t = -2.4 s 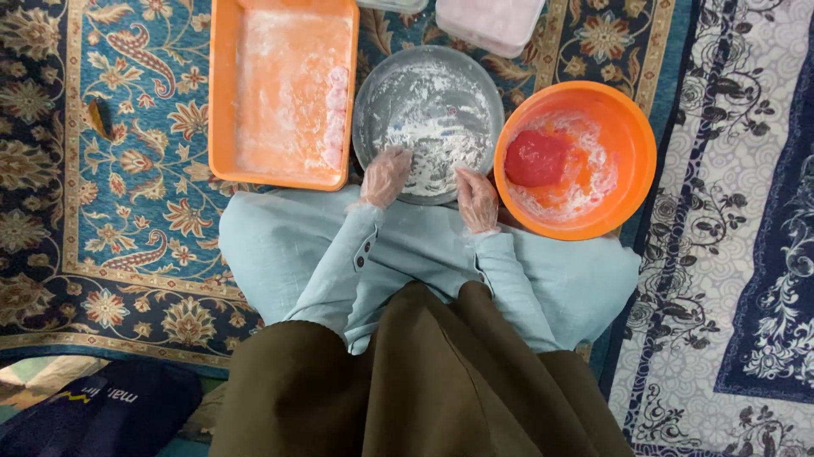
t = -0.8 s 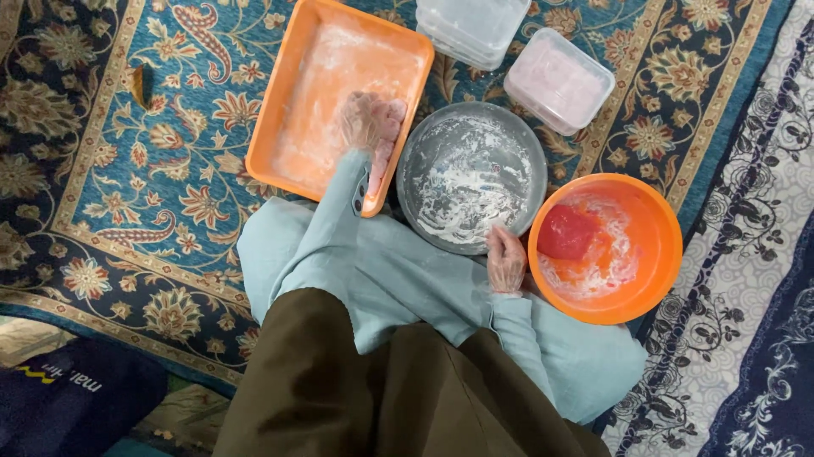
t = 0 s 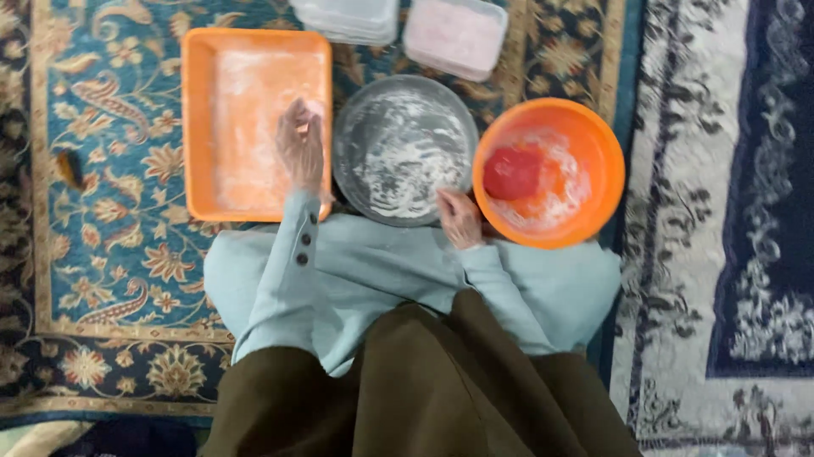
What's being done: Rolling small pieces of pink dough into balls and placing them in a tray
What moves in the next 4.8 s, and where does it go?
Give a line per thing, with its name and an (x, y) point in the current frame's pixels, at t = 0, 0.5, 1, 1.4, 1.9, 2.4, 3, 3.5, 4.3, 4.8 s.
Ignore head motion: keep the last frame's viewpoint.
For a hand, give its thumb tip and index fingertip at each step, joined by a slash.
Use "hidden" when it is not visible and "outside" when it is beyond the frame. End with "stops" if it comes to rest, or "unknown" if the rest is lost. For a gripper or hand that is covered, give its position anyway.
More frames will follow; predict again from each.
small piece of bright pink dough: hidden hidden hidden hidden hidden (534, 193) (545, 188) (529, 191) (545, 192) (566, 185)
left hand: (315, 120)/(299, 103) (433, 183)/(428, 172) (494, 201)/(494, 186) (528, 204)/(537, 180) (516, 196)/(530, 181) (527, 188)/(527, 185) (518, 194)/(520, 193) (524, 185)/(522, 187) (516, 194)/(519, 192) (528, 195)/(523, 190)
right hand: (436, 200)/(436, 191) (548, 180)/(554, 170) (537, 193)/(540, 177) (523, 189)/(526, 182) (524, 190)/(525, 187) (531, 218)/(526, 196) (527, 191)/(539, 185) (521, 191)/(524, 184) (544, 189)/(553, 188) (568, 182)/(579, 183)

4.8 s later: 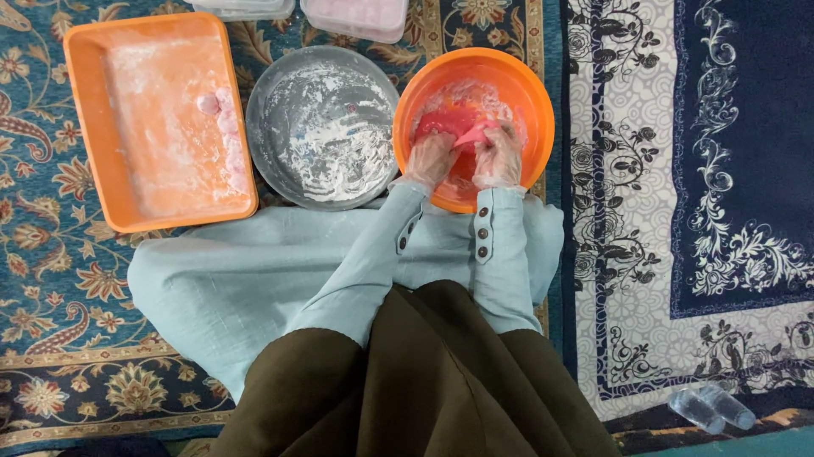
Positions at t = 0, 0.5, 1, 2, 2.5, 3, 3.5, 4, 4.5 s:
small piece of bright pink dough: (483, 132) (497, 131) (522, 133) (414, 183) (374, 175) (380, 186) (381, 182) (385, 178) (372, 178)
left hand: (457, 150)/(452, 147) (460, 151)/(453, 142) (469, 148)/(465, 132) (407, 176)/(402, 163) (389, 184)/(374, 161) (382, 182)/(379, 173) (380, 181)/(377, 176) (372, 179)/(369, 173) (345, 177)/(359, 175)
right hand: (484, 129)/(496, 127) (505, 127)/(513, 124) (532, 137)/(535, 123) (423, 182)/(420, 162) (391, 194)/(381, 171) (369, 199)/(375, 165) (389, 187)/(388, 169) (402, 172)/(408, 158) (396, 184)/(394, 158)

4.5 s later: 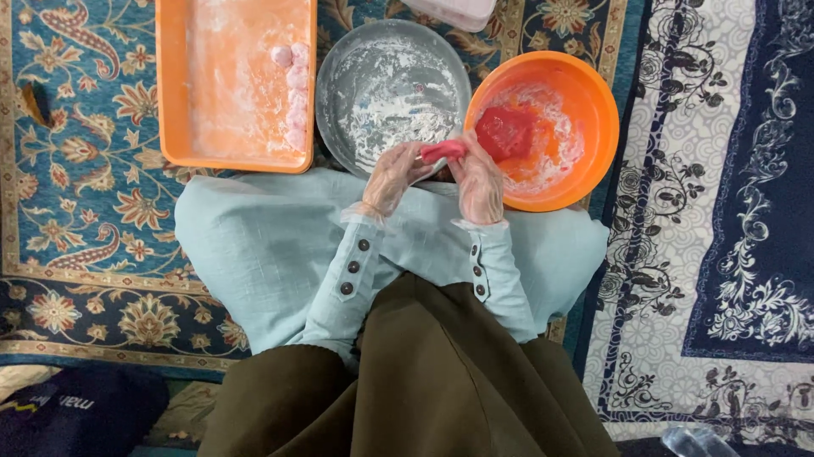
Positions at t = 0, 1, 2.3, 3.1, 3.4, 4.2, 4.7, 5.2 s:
small piece of bright pink dough: (443, 151) (389, 155) (382, 146) (412, 143) (394, 149) (416, 158) (419, 148) (402, 153)
left hand: (419, 144)/(429, 146) (403, 158)/(400, 146) (389, 145)/(385, 137) (403, 143)/(410, 133) (406, 157)/(406, 146) (398, 153)/(398, 148) (399, 145)/(413, 140) (395, 145)/(405, 139)
right hand: (466, 160)/(467, 136) (397, 165)/(394, 150) (553, 135)/(564, 128) (476, 149)/(498, 118) (393, 166)/(394, 140) (439, 158)/(447, 152) (424, 163)/(435, 128) (416, 184)/(435, 130)

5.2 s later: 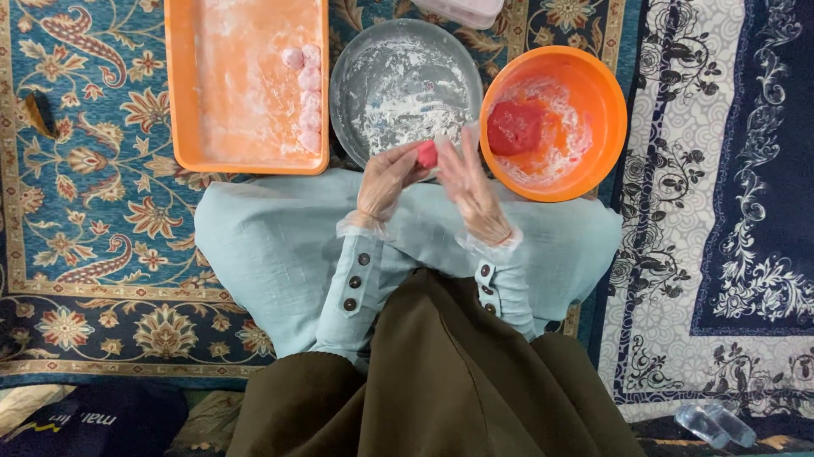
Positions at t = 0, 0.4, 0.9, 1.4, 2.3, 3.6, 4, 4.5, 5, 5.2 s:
small piece of bright pink dough: (426, 155) (435, 165) (443, 167) (449, 164) (428, 156) (455, 163) (451, 150) (427, 154) (435, 166) (444, 168)
left hand: (420, 147)/(428, 142) (444, 167)/(441, 152) (433, 165)/(434, 157) (423, 158)/(424, 154) (424, 151)/(425, 145) (423, 155)/(423, 151) (434, 150)/(444, 142) (420, 147)/(426, 142) (439, 167)/(437, 157) (435, 164)/(433, 156)
right hand: (445, 186)/(463, 132) (421, 183)/(433, 135) (456, 170)/(460, 158) (475, 162)/(478, 153) (471, 171)/(463, 139) (487, 165)/(491, 157) (457, 178)/(474, 134) (447, 186)/(465, 137) (438, 175)/(442, 157) (458, 171)/(465, 160)

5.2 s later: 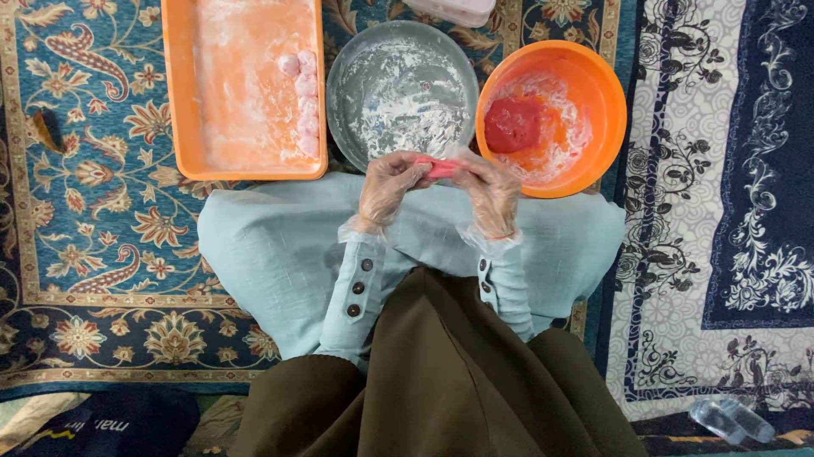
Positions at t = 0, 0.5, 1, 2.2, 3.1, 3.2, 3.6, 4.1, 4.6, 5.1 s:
small piece of bright pink dough: (439, 168) (452, 161) (440, 145) (451, 159) (422, 152) (428, 156) (435, 166) (445, 164) (451, 158) (438, 141)
left hand: (430, 165)/(428, 156) (422, 157)/(419, 151) (440, 153)/(439, 137) (423, 156)/(420, 152) (428, 153)/(424, 143) (421, 151)/(424, 145) (437, 163)/(434, 157) (427, 157)/(424, 154) (414, 152)/(413, 149) (439, 151)/(437, 133)
right hand: (453, 171)/(460, 159) (486, 160)/(491, 154) (445, 181)/(461, 137) (481, 159)/(487, 151) (440, 188)/(454, 140) (446, 179)/(465, 136) (428, 172)/(432, 152) (461, 166)/(466, 155) (487, 158)/(494, 148) (444, 180)/(467, 131)

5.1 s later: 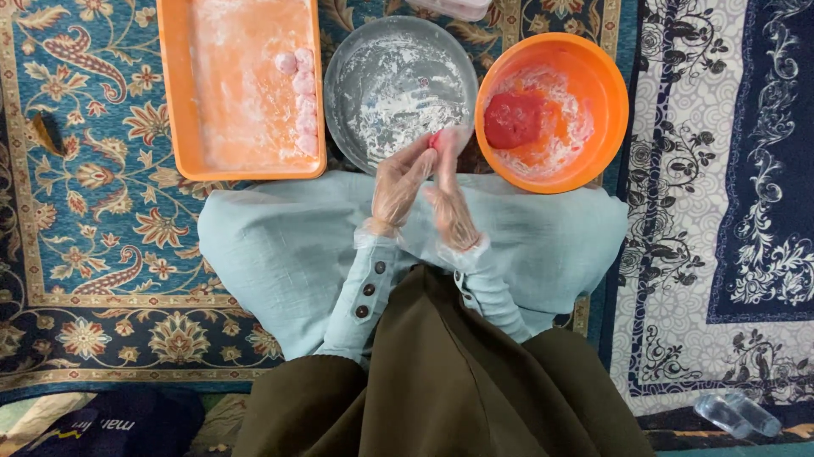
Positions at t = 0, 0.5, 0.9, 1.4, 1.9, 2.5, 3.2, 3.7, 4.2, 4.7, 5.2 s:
small piece of bright pink dough: (435, 140) (436, 158) (439, 163) (455, 157) (453, 147) (436, 163) (445, 164) (452, 149) (426, 149) (433, 162) (447, 157)
left hand: (436, 149)/(435, 132) (426, 152)/(431, 145) (436, 159)/(431, 153) (426, 154)/(423, 147) (435, 151)/(441, 140) (436, 162)/(434, 149) (423, 157)/(419, 153) (429, 151)/(435, 141) (421, 147)/(422, 136) (431, 157)/(426, 151) (422, 156)/(417, 150)
right hand: (442, 179)/(464, 129) (434, 171)/(463, 125) (445, 169)/(451, 151) (484, 154)/(497, 130) (457, 153)/(468, 121) (424, 183)/(444, 132) (467, 164)/(472, 154) (467, 154)/(475, 130) (453, 174)/(454, 131) (435, 166)/(440, 151) (475, 157)/(479, 152)

